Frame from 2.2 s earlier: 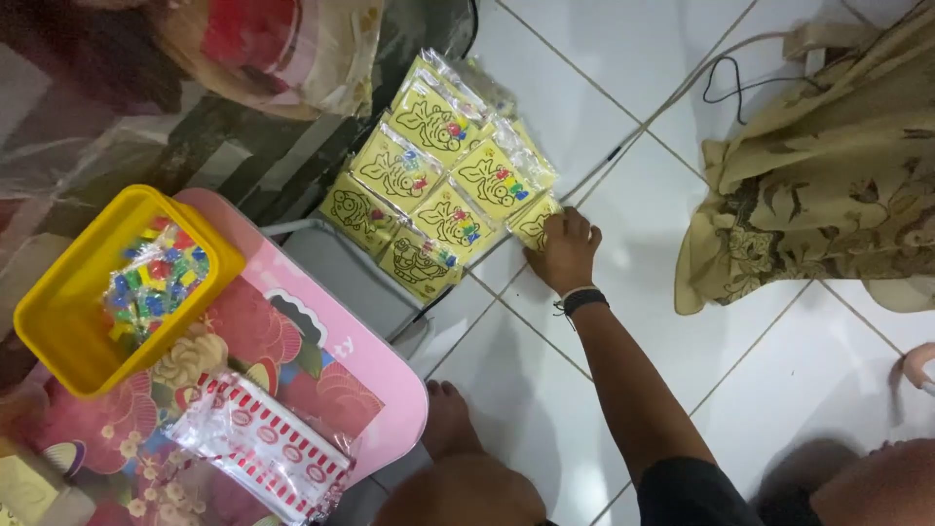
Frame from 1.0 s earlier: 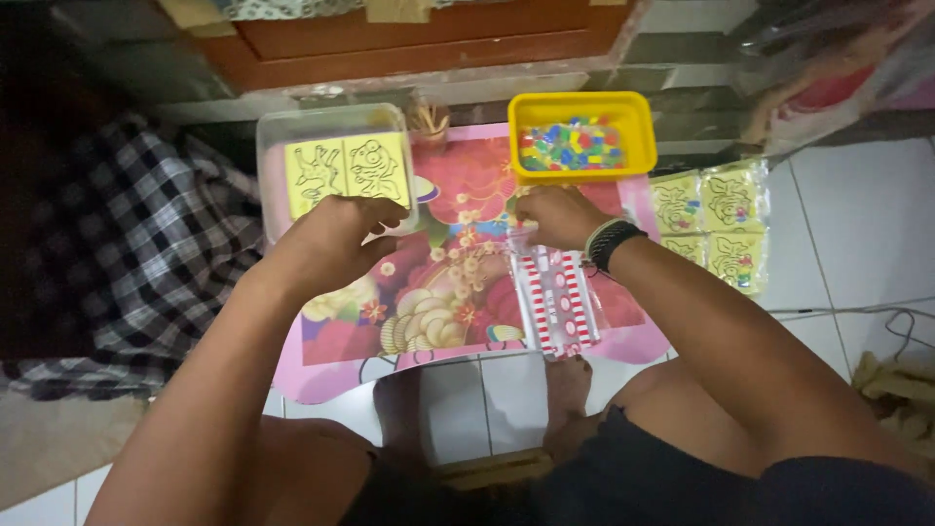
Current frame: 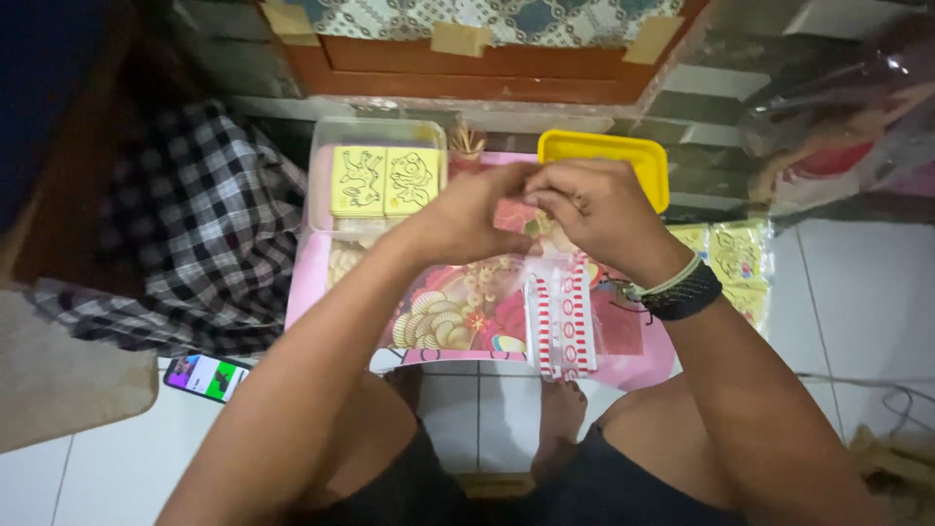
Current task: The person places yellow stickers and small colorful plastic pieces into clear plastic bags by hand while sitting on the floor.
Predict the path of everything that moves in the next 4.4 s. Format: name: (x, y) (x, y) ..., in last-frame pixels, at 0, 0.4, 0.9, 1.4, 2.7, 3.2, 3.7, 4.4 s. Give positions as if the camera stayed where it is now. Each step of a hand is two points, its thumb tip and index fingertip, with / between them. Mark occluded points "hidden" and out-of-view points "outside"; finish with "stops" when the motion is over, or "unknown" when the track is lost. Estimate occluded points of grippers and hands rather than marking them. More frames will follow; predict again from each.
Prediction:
clear plastic bag: (538, 226) (499, 198) (441, 208) (418, 209) (430, 179) (409, 185) (338, 160) (296, 164)
left hand: (528, 248)/(531, 186) (479, 207)/(490, 187) (432, 222)/(437, 199) (411, 214)/(410, 213) (409, 200)/(401, 91) (386, 207)/(389, 182) (319, 197)/(321, 168) (278, 196)/(274, 172)
right hand: (533, 197)/(533, 203) (519, 178)/(517, 162) (465, 183)/(461, 179) (444, 195)/(439, 186) (455, 181)/(454, 175) (437, 184)/(430, 177) (420, 217)/(417, 193) (378, 218)/(373, 202)

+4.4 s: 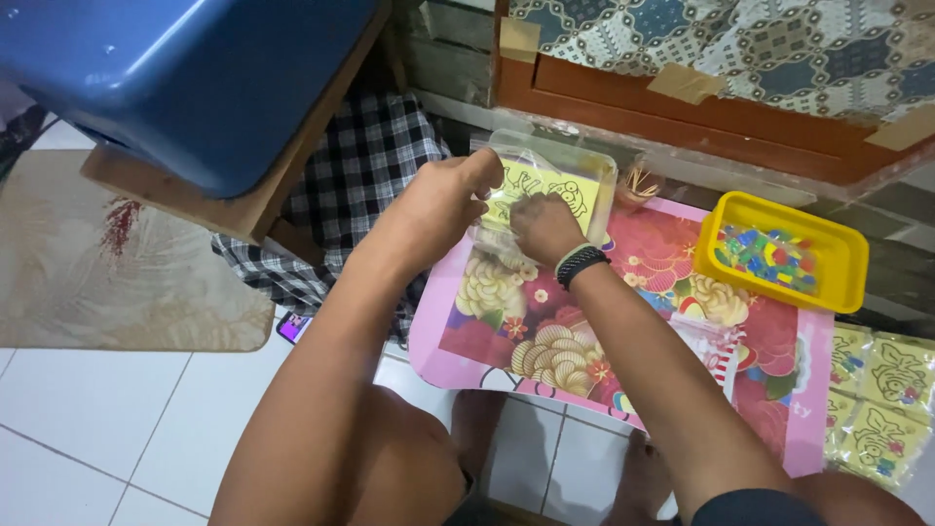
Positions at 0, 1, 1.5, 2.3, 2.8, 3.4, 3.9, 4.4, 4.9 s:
clear plastic bag: (511, 183) (631, 231) (701, 266) (722, 284) (732, 287) (749, 277) (759, 187) (719, 180) (712, 180)
yellow deer sticker card: (514, 194) outside outside outside outside outside outside outside outside
left hand: (481, 208)/(491, 186) (588, 249)/(616, 223) (666, 270)/(692, 251) (698, 294)/(736, 229) (726, 300)/(751, 223) (712, 303)/(714, 238) (726, 200)/(731, 166) (666, 190)/(670, 162) (657, 190)/(657, 161)
right hand: (517, 235)/(517, 217) (932, 248)/outside (904, 250)/outside (838, 276)/(844, 225) (809, 264)/(829, 246) (815, 261)/(808, 246) (848, 219)/(839, 227) (758, 263)/(768, 251) (770, 257)/(772, 248)

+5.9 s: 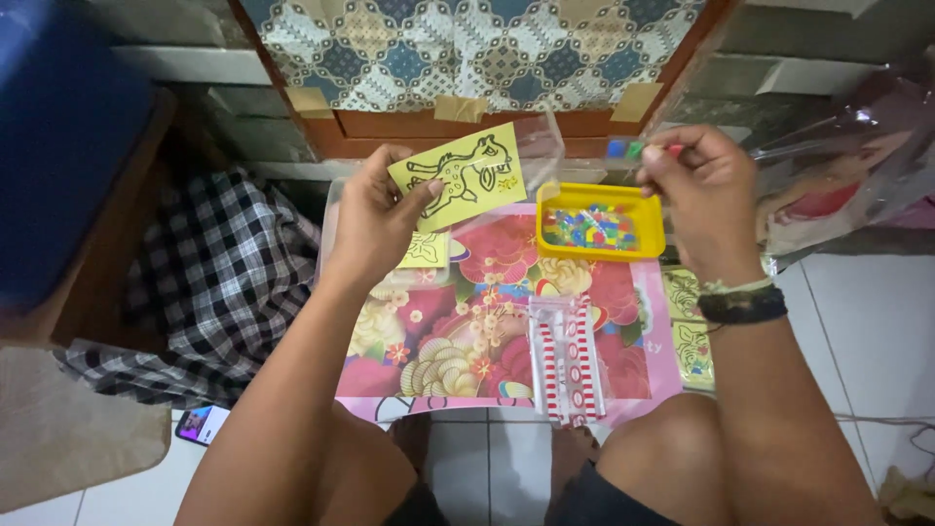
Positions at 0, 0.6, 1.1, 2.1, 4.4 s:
clear plastic bag: (476, 169) (495, 192) (511, 207) (503, 195) (572, 175)
yellow deer sticker card: (460, 175) (478, 196) (504, 209) (491, 197) (559, 187)
strip of colorful plastic pieces: (643, 150) (598, 170) (541, 210) (507, 209) (559, 224)
left hand: (434, 187)/(420, 165) (449, 202)/(439, 182) (478, 215)/(470, 195) (487, 208)/(469, 188) (905, 393)/(903, 334)
right hand: (647, 154)/(649, 139) (603, 171)/(600, 156) (565, 213)/(555, 193) (531, 232)/(511, 206) (607, 172)/(601, 174)

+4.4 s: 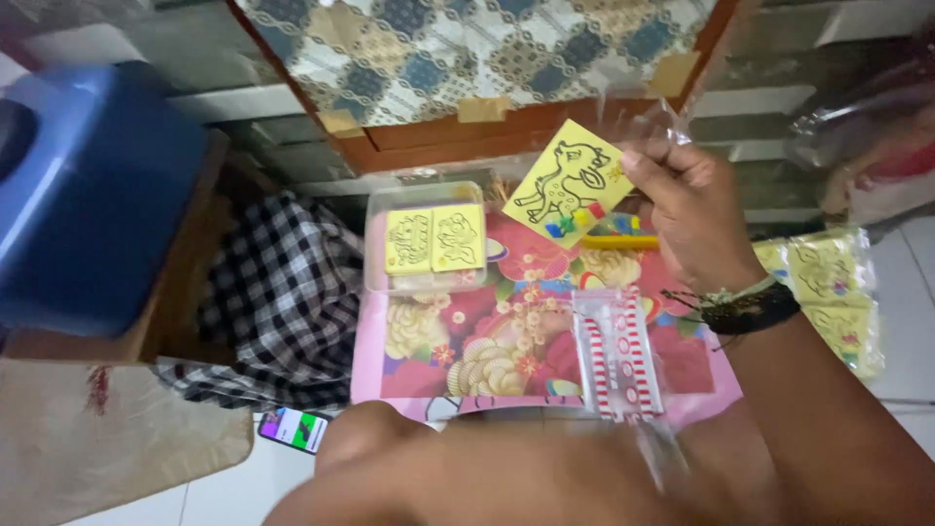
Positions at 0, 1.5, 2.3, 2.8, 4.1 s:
clear plastic bag: (584, 169) (391, 168) (340, 185) (359, 176) (601, 203)
yellow deer sticker card: (571, 183) (381, 179) (329, 195) (346, 185) (588, 203)
strip of colorful plastic pieces: (574, 221) (384, 208) (330, 225) (346, 215) (571, 230)
wooden toothpick: hidden hidden (483, 187) (511, 152) (655, 191)
left hand: (933, 391)/(926, 323) (362, 195)/(351, 163) (310, 213)/(302, 183) (332, 204)/(323, 172) (550, 212)/(552, 178)
right hand: (620, 164)/(616, 165) (503, 128)/(500, 139) (481, 204)/(492, 203) (529, 152)/(523, 149) (678, 197)/(665, 189)

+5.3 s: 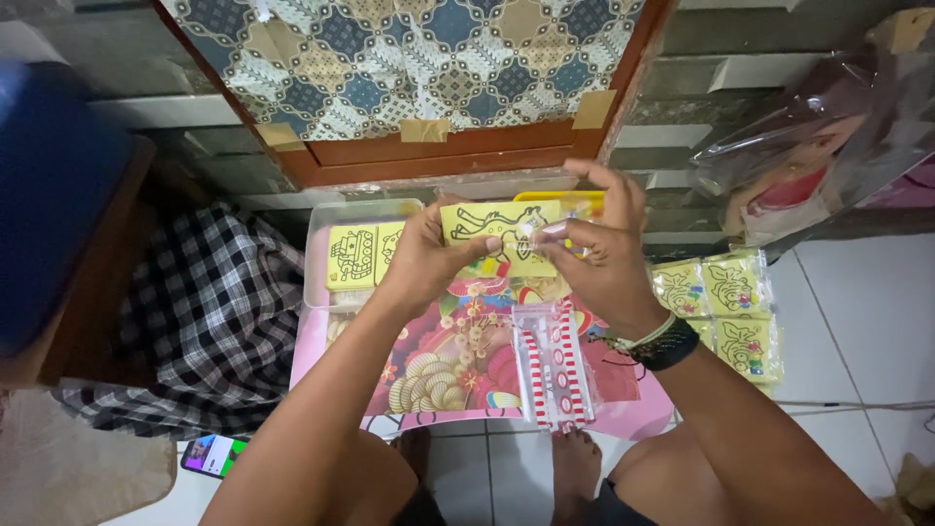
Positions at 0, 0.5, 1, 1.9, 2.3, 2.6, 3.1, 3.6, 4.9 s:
clear plastic bag: (511, 237) (503, 228) (476, 183) (471, 236) (467, 241) (472, 242) (472, 237) (468, 230) (765, 255)
yellow deer sticker card: (501, 238) (493, 230) (461, 189) (469, 255) (468, 260) (471, 262) (471, 257) (467, 250) (759, 257)
strip of colorful plastic pieces: (498, 264) (489, 258) (458, 227) (481, 278) (484, 281) (486, 281) (484, 276) (483, 266) (788, 286)
left hand: (499, 247)/(484, 220) (491, 233)/(471, 217) (452, 199)/(425, 183) (451, 216)/(451, 212) (454, 216)/(455, 213) (451, 216)/(456, 217) (450, 222)/(427, 147) (451, 222)/(457, 194) (447, 242)/(447, 232)
right hand: (529, 239)/(539, 234) (540, 224)/(524, 228) (550, 183)/(579, 167) (510, 212)/(504, 204) (503, 232)/(505, 228) (514, 210)/(506, 222) (518, 203)/(513, 208) (515, 224)/(519, 186) (782, 254)/(789, 242)

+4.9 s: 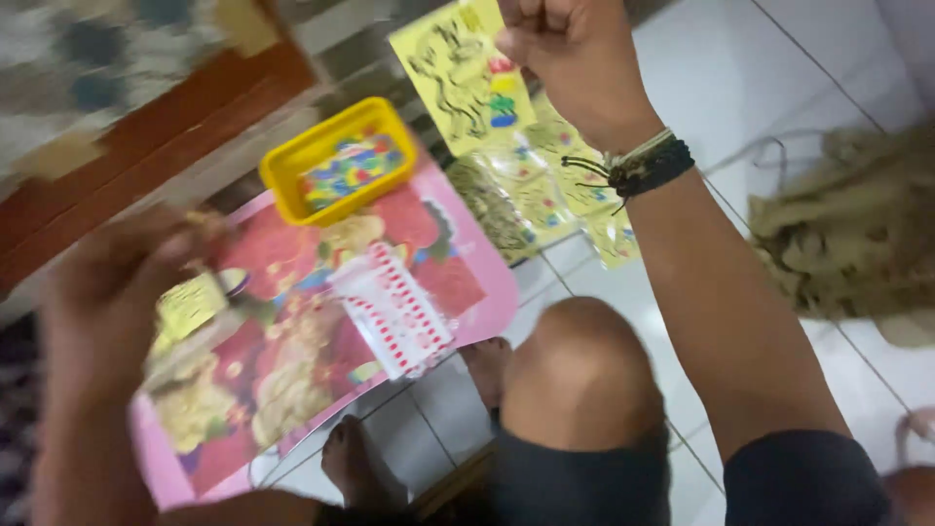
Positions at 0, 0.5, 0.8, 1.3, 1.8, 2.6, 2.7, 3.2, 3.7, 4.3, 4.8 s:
clear plastic bag: (467, 70) (594, 240) (593, 231) (614, 236) (595, 221) (595, 221) (595, 221) (595, 221) (595, 221) hidden hidden
yellow deer sticker card: (462, 76) (594, 242) (592, 231) (613, 236) (594, 222) (594, 222) (594, 222) (594, 222) (594, 222) hidden hidden
strip of colorful plastic pieces: (503, 94) (607, 252) (607, 249) (606, 244) (606, 237) (606, 237) (606, 237) hidden hidden hidden hidden
clear plastic bag: hidden hidden hidden hidden hidden hidden hidden hidden (382, 277) (321, 236) (281, 235)
right hand: (504, 53)/(501, 35) (611, 229)/(613, 226) (569, 250)/(606, 227) (604, 224)/(617, 217) (392, 142)/(383, 117) (192, 315)/(203, 314) (200, 310)/(210, 310) (190, 253)/(214, 247) (372, 265)/(369, 249) (307, 199)/(303, 203) (261, 194)/(253, 194)

